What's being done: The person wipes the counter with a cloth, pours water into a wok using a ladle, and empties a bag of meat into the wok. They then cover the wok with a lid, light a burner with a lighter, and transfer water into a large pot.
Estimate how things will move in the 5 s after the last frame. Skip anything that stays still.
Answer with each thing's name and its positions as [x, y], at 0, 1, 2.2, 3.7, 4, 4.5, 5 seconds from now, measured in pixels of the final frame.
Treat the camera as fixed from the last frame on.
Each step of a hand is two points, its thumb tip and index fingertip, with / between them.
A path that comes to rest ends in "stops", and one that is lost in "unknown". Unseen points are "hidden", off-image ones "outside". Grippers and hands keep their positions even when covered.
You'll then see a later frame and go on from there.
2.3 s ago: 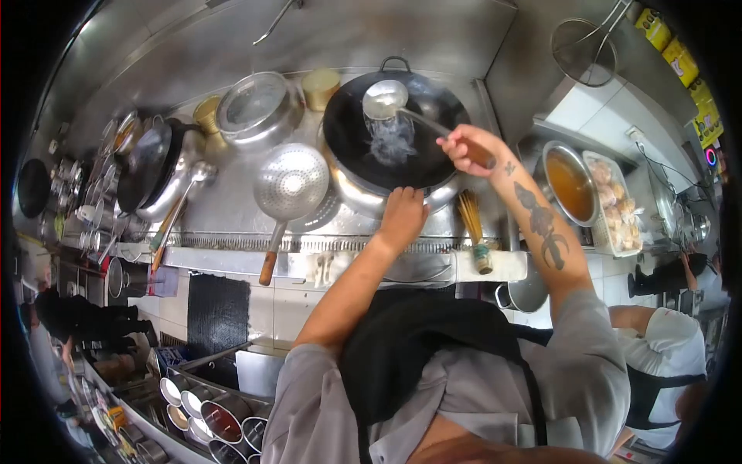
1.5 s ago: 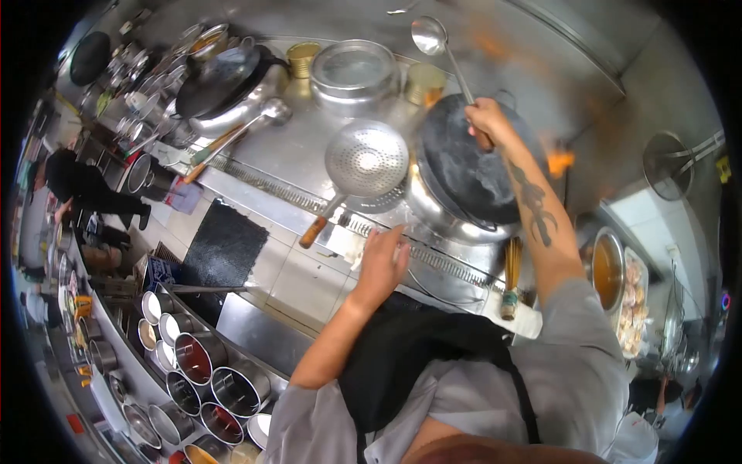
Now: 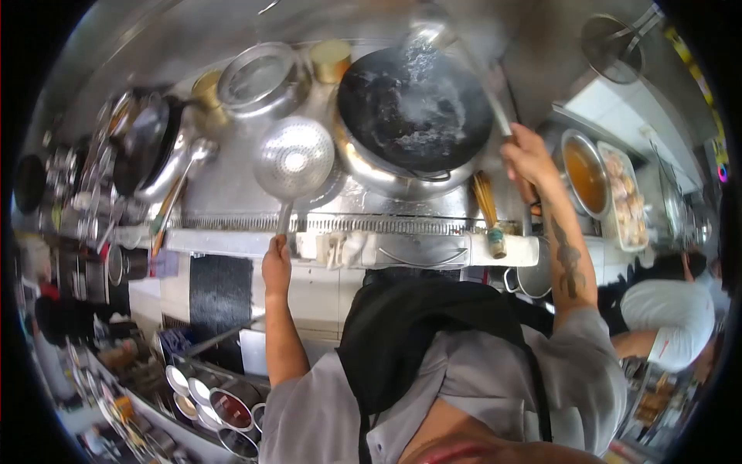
steel ladle with wooden handle: [481, 81] [250, 95] [452, 31] [446, 89] [492, 50] [322, 46] [258, 87]
left hand: [286, 247]/[281, 237] [306, 321]/[299, 319] [337, 315]/[332, 312] [375, 306]/[372, 298] [377, 308]/[375, 302] [354, 331]/[352, 330] [344, 340]/[342, 340]
right hand: [505, 148]/[500, 134] [267, 88]/[268, 90] [479, 95]/[472, 78] [483, 114]/[469, 118] [514, 122]/[511, 110] [341, 77]/[343, 79] [275, 74]/[268, 80]

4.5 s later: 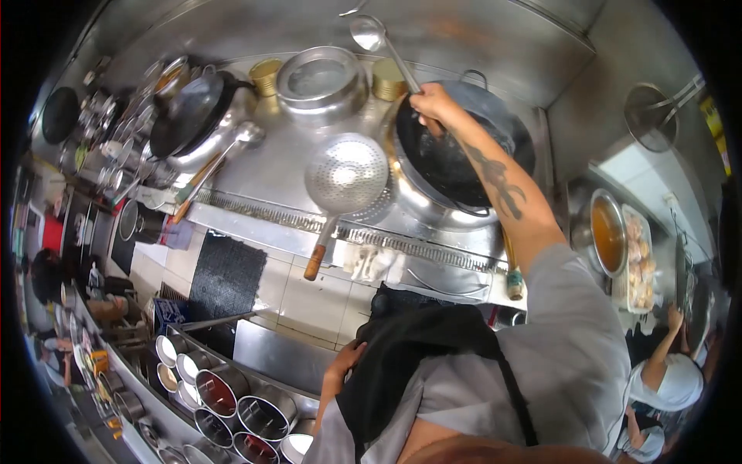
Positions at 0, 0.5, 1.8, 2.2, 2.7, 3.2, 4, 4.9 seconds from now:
steel ladle with wooden handle: [400, 64] [329, 86] [465, 64] [343, 78] [378, 71] [519, 134] [381, 75] [365, 80]
left hand: [365, 344]/[361, 342] [351, 350]/[347, 350] [372, 330]/[364, 329] [356, 356]/[354, 359] [353, 343]/[346, 343] [375, 324]/[367, 324] [349, 341]/[343, 344] [326, 346]/[323, 344]
right hand: [412, 99]/[413, 101] [349, 78]/[340, 83] [474, 109]/[474, 108] [348, 101]/[353, 106] [412, 76]/[394, 80] [541, 172]/[531, 169] [404, 95]/[407, 100] [395, 75]/[371, 84]

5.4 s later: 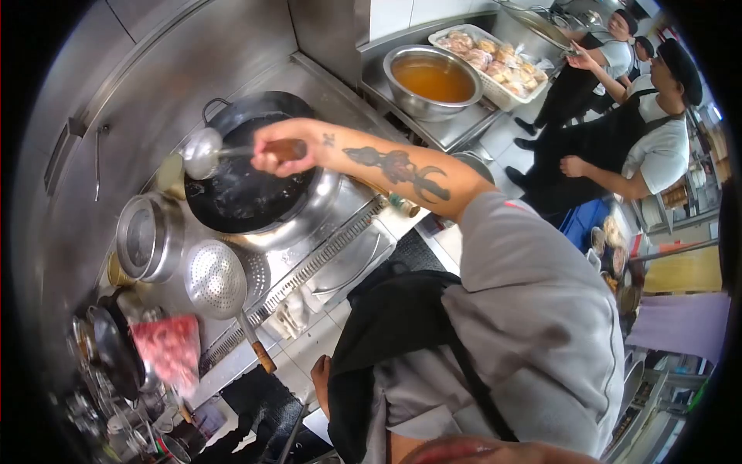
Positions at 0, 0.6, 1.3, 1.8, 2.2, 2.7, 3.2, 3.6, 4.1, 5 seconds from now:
steel ladle with wooden handle: [238, 152] [169, 165] [130, 290] [125, 270] [153, 251] [237, 174] [378, 166] [387, 169] [255, 274] hidden
clear plastic bag: [169, 350] [169, 350] [169, 350] [169, 350] [169, 350] [169, 350] [169, 350] [169, 350] [157, 356] [142, 364]
left hand: [327, 353]/[326, 350] [346, 353]/[344, 355] [335, 391]/[338, 391] [330, 381]/[331, 382] [331, 368]/[332, 370] [333, 364]/[328, 362] [345, 370]/[344, 370] [282, 387]/[280, 388] [205, 342]/[198, 344] [177, 352]/[174, 348]
right hand: [256, 150]/[263, 150] [260, 140]/[250, 134] [158, 243]/[162, 242] [149, 198]/[150, 210] [204, 154]/[199, 178] [329, 164]/[320, 158] [426, 186]/[421, 175] [435, 200]/[432, 184] [286, 251]/[275, 242] [188, 329]/[173, 321]

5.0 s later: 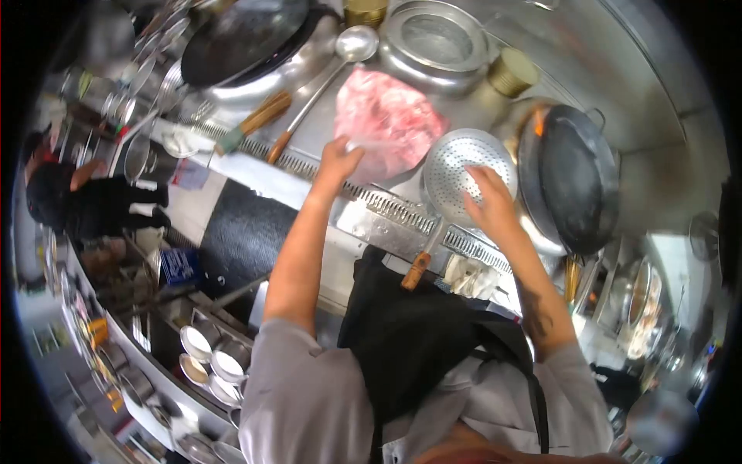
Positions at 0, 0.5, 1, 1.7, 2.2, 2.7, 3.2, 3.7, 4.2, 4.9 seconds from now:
clear plastic bag: [385, 125] [379, 134] [374, 136] [368, 135] [356, 135] [347, 142] [357, 140] [456, 88] [569, 126] [586, 141]
raw meat chunks: [388, 121] [388, 121] [388, 121] [388, 121] [363, 137] [352, 144] [370, 145] [487, 112] [588, 156] [599, 171]
left hand: [360, 150]/[354, 139] [356, 163]/[361, 156] [348, 132]/[339, 138] [326, 131]/[320, 123] [278, 155]/[276, 158] [311, 159]/[317, 152] [324, 116]/[322, 76] outside/[508, 17] [652, 87]/[651, 93] [681, 125]/[682, 135]
right hand: [467, 195]/[470, 169] [367, 147]/[355, 118] [353, 124]/[344, 104] [404, 109]/[402, 103] [414, 112]/[417, 101] [390, 105]/[387, 106] [433, 121]/[424, 125] [586, 128]/[579, 127] [630, 168]/[624, 168] [619, 176]/[613, 170]

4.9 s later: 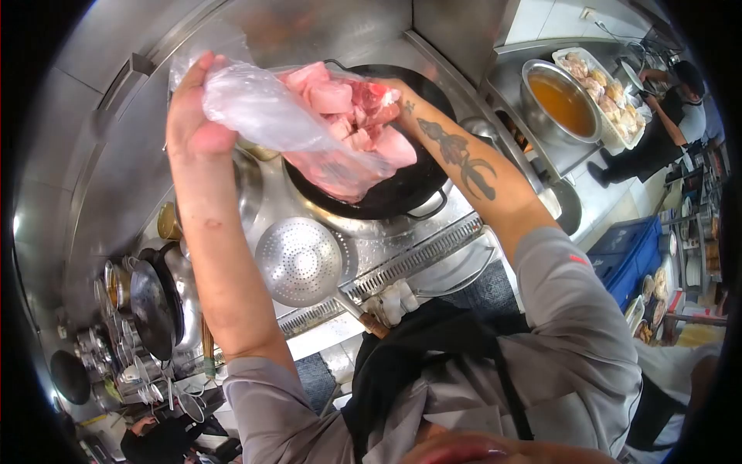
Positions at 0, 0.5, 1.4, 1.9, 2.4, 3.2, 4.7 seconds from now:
clear plastic bag: [311, 125] [351, 116] [334, 136] [349, 134] [363, 108] [374, 121] [306, 57]
raw meat chunks: [345, 125] [346, 158] [336, 173] [341, 157] [361, 133] [372, 135] [375, 154]
left hand: [209, 58]/[217, 62] [284, 82]/[287, 60] [305, 95]/[306, 93] [369, 196]/[321, 177] [367, 164]/[347, 163] [321, 125]/[326, 118] outside/[259, 0]
right hand: [369, 90]/[360, 96] [384, 97]/[377, 97] [360, 140]/[357, 120] [342, 51]/[345, 55] [375, 37]/[383, 42] [374, 59]/[377, 62] [304, 50]/[298, 39]

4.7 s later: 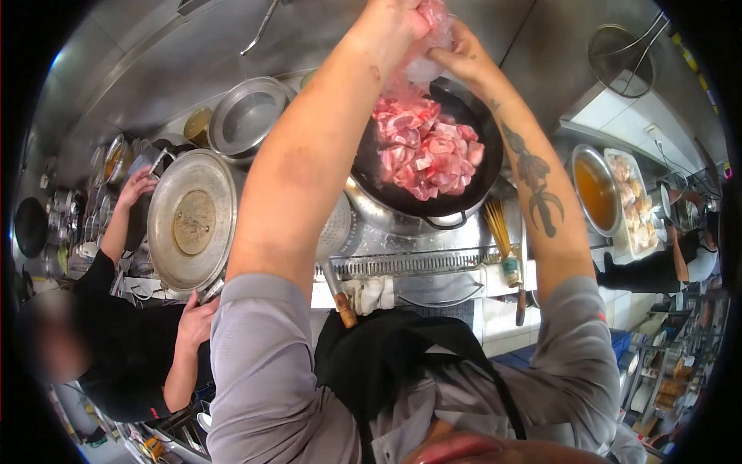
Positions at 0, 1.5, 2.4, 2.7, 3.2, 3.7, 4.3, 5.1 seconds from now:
clear plastic bag: [423, 46] [408, 125] [162, 235] [139, 265] [139, 265] hidden hidden hidden
left hand: outside [409, 151]/[392, 117] [163, 265]/[162, 258] [123, 320]/[105, 311] [152, 311]/[120, 308] [175, 310]/[140, 302] [173, 340]/[145, 336] [179, 328]/[174, 328]
right hand: [429, 41]/[428, 29] [431, 135]/[419, 118] [452, 175]/[456, 140] [440, 177]/[442, 156] [444, 170]/[442, 163] [410, 126]/[406, 115] [455, 93]/[456, 85] [389, 106]/[384, 96]

